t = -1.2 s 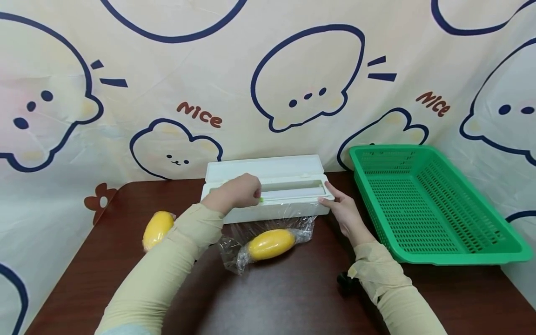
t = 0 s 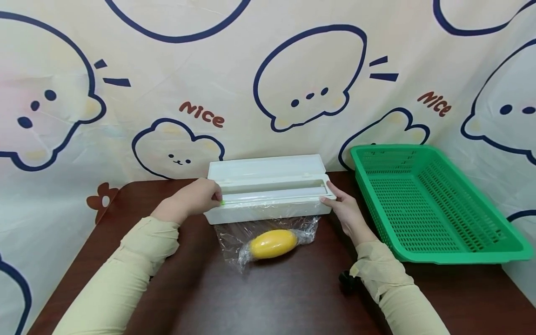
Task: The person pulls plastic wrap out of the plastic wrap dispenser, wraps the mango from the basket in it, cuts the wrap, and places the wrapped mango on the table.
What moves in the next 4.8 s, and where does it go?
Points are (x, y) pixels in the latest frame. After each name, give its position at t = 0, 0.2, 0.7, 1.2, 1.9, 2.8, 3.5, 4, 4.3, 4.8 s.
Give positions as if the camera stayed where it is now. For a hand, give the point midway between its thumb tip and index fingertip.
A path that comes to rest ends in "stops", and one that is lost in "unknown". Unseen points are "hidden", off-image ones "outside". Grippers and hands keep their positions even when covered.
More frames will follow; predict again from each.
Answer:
yellow mango: (273, 244) (273, 244) (273, 244) (273, 244) (273, 244) (275, 256) (272, 252) (268, 249) (266, 247) (268, 242)
clear plastic wrap sheet: (266, 237) (266, 237) (266, 237) (266, 237) (266, 237) (277, 241) (279, 240) (272, 242) stops
small green cutter slider: (222, 202) (218, 202) (215, 204) (209, 204) hidden (206, 204) stops
left hand: (215, 204) (211, 205) (208, 205) (203, 205) (223, 197) (270, 258) (270, 251) (268, 242) (264, 235) (263, 247)
right hand: (320, 188) (320, 188) (320, 188) (320, 188) (320, 188) (322, 189) (319, 183) (277, 244) (272, 245) (269, 238)

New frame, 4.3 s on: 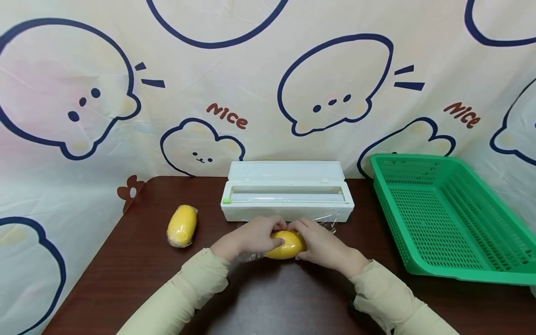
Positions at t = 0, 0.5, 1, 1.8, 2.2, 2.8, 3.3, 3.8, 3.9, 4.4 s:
yellow mango: (283, 245) (285, 241) (284, 241) (284, 238) (281, 235) (280, 231) (281, 232) (283, 235) stops
left hand: (280, 234) (278, 246) (273, 242) (264, 241) (263, 238) (260, 233) (262, 231) (266, 235) (270, 236) (265, 235)
right hand: (286, 245) (284, 238) (282, 243) (286, 239) (285, 238) (286, 232) (287, 233) (289, 239) (289, 240) (289, 247)

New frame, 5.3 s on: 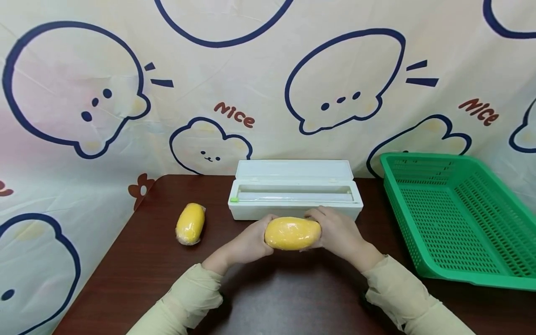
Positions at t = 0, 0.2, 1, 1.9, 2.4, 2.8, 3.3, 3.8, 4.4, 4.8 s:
yellow mango: (292, 234) (290, 227) (297, 233) (304, 234) (305, 228) (299, 229) (297, 232) stops
clear plastic wrap sheet: (292, 234) (292, 227) (297, 233) (302, 234) (305, 228) (299, 229) (297, 232) stops
left hand: (271, 237) (267, 232) (276, 235) (285, 234) (277, 228) (282, 221) (286, 219) (282, 221) (277, 212) (283, 216)
right hand: (298, 233) (302, 225) (306, 221) (305, 227) (306, 222) (299, 223) (295, 225) (305, 225) (292, 241) (295, 240)

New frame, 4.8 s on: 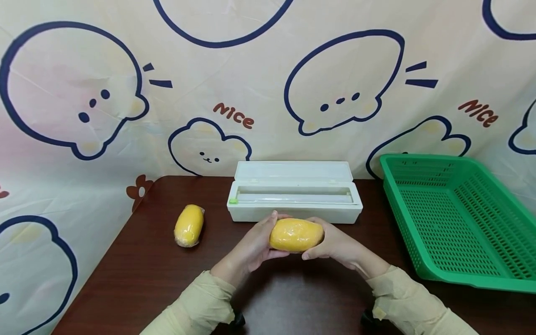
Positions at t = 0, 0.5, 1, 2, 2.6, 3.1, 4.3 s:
yellow mango: (296, 235) (295, 236) (297, 234) (294, 232) (294, 231) (294, 233) (296, 263)
clear plastic wrap sheet: (296, 235) (295, 236) (297, 234) (294, 232) (294, 231) (294, 233) (296, 263)
left hand: (282, 217) (286, 240) (288, 239) (282, 219) (279, 216) (278, 217) (255, 212)
right hand: (294, 241) (295, 241) (295, 240) (300, 222) (301, 217) (301, 220) (301, 253)

